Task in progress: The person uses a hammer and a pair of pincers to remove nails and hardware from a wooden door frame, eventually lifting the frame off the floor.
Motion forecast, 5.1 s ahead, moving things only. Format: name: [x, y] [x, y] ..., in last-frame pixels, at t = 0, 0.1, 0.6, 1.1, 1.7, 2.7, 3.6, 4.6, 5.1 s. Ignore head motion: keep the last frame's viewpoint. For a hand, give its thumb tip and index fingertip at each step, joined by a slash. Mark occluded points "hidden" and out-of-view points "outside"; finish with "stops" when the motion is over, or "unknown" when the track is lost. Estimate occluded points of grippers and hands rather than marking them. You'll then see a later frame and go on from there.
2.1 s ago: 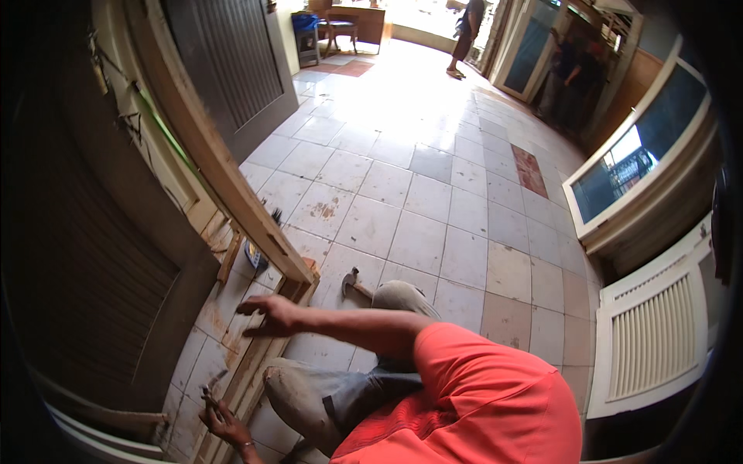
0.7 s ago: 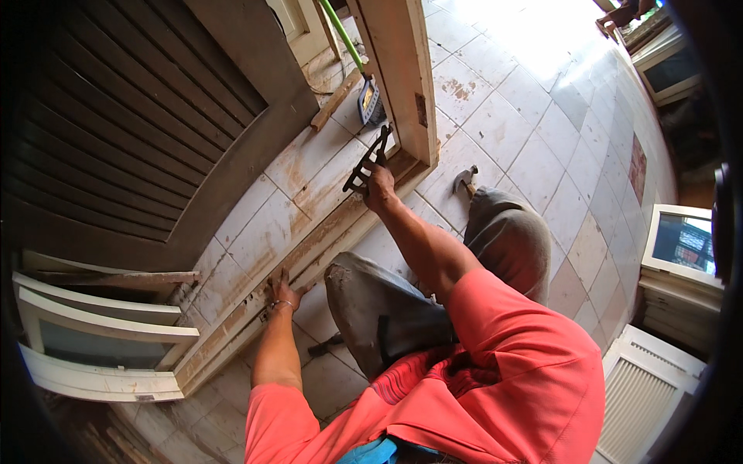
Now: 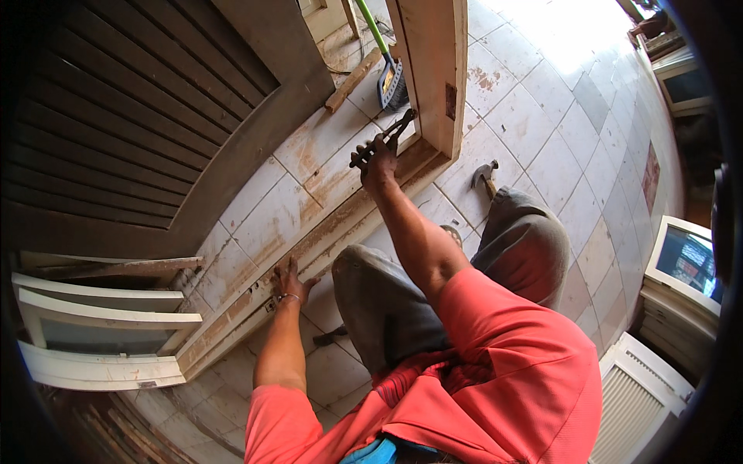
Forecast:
black metal pincers: [384, 137] [392, 142] [455, 196] [487, 189] hidden hidden hidden [473, 215] [473, 215]
left hand: [318, 282]/[290, 256] [317, 281]/[290, 257] [318, 278]/[291, 254] [321, 275]/[291, 251] [324, 231]/[320, 226] [656, 135]/[645, 104] [410, 402]/[414, 382] unknown
right hand: [378, 137]/[384, 132] [378, 143]/[380, 141] [458, 214]/[461, 215] [510, 209]/[491, 186] [497, 199]/[494, 198] [514, 113]/[507, 97] [480, 204]/[491, 193] [513, 169]/[518, 160] [531, 164]/[542, 181]

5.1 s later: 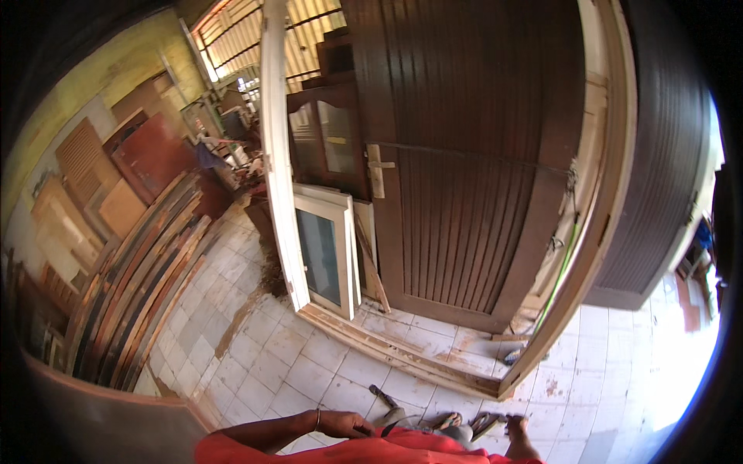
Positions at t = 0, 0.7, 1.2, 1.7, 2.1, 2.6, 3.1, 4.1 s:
left hand: [368, 443]/[374, 445] [329, 420]/[325, 425] [365, 394]/[361, 403] [350, 423]/[349, 423] [379, 390]/[378, 392] [361, 388]/[354, 390] [386, 384]/[382, 386] [388, 397]/[380, 389]
right hand: [509, 414]/[506, 422] [475, 450]/[475, 451] [488, 439]/[496, 440] [496, 425]/[504, 424] [499, 401]/[501, 403] [486, 400]/[485, 405] outside [483, 435]/[494, 435]

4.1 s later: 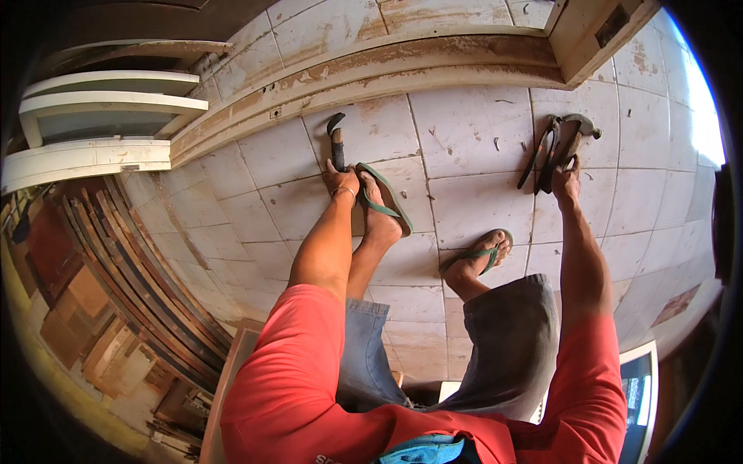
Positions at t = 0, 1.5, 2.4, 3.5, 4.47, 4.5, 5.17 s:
claw hammer with wooden handle: [572, 145] [264, 426] [21, 201] hidden hidden hidden hidden
black-handled flat pry blade: [337, 145] [148, 275] [76, 219] hidden hidden hidden hidden
left hand: [349, 166]/[329, 159] [144, 287]/[144, 282] [70, 241]/[75, 236] unknown
right hand: [558, 165]/[574, 158] [371, 379]/[385, 396] [55, 189]/[65, 195] unknown

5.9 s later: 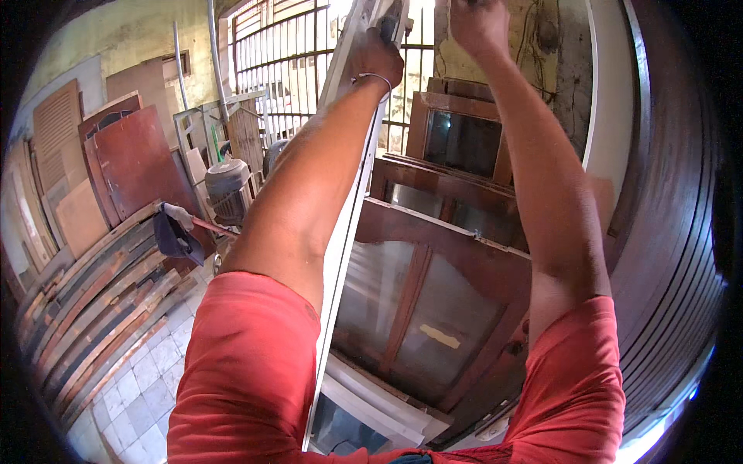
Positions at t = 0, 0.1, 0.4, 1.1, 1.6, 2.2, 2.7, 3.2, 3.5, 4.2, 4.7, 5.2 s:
claw hammer with wooden handle: [470, 3] [460, 3] [458, 7] [452, 16] [448, 23] [496, 245] [500, 242] [500, 244] [498, 244] [495, 243] [501, 247] [539, 271]
black-handled flat pry blade: [390, 23] [391, 21] [391, 21] [391, 23] [388, 22] [383, 23] [403, 25] [404, 26] [383, 16] [391, 67] [399, 126] [325, 290]
left hand: [390, 45]/[379, 34] [388, 44]/[377, 33] [389, 45]/[374, 32] [388, 43]/[380, 30] [385, 49]/[373, 36] [380, 48]/[365, 36] [403, 54]/[392, 38] [406, 42]/[393, 34] [383, 26]/[373, 31] [564, 72]/[564, 60] [386, 164]/[389, 180] [312, 330]/[316, 319]
right hand: outside outside outside outside [442, 35]/[446, 39] [513, 276]/[527, 263] [513, 275]/[527, 261] [512, 280]/[526, 263] [515, 276]/[526, 266] [515, 277]/[527, 261] [516, 278]/[528, 263] [518, 304]/[527, 307]

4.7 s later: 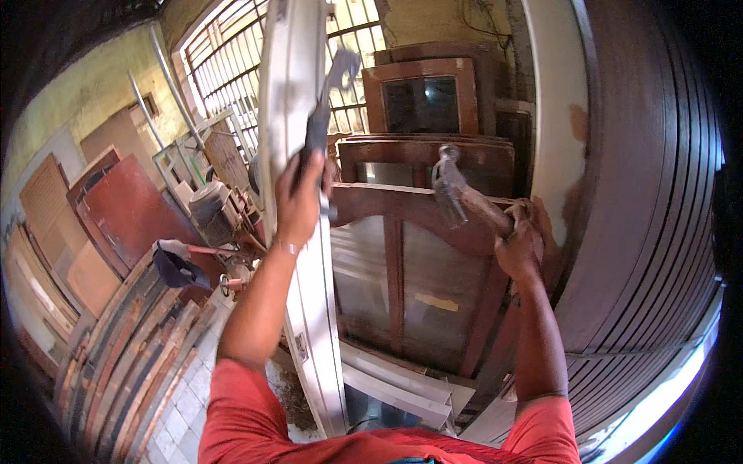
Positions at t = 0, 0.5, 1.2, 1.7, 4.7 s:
claw hammer with wooden handle: [476, 203] [504, 225] [420, 270] [433, 138] [404, 376]
black-handled flat pry blade: [323, 114] [307, 286] [313, 271] [297, 37] hidden
left hand: [319, 152]/[331, 166] [303, 326]/[307, 315] [311, 302]/[320, 285] [304, 59]/[299, 61] unknown
right hand: [501, 232]/[509, 213] [506, 258]/[516, 259] [448, 300]/[451, 295] [463, 188]/[467, 177] [426, 392]/[430, 383]

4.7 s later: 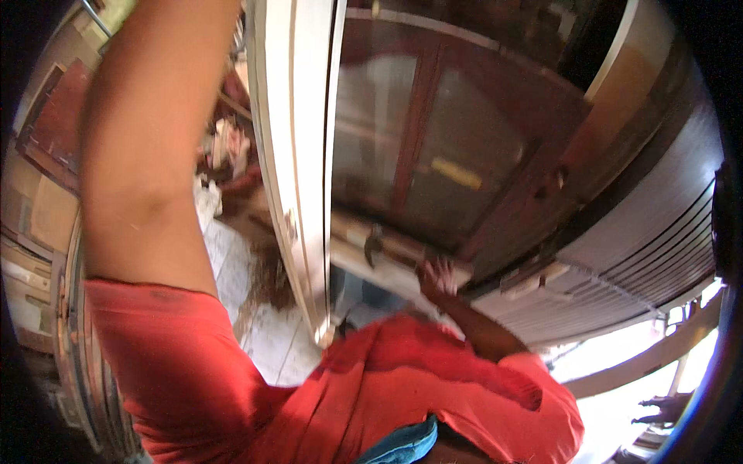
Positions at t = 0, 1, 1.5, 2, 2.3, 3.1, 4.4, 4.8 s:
long thin white trim strip: hidden [298, 54] [298, 54] [284, 26] [294, 18] [284, 24] [319, 14] [344, 12]

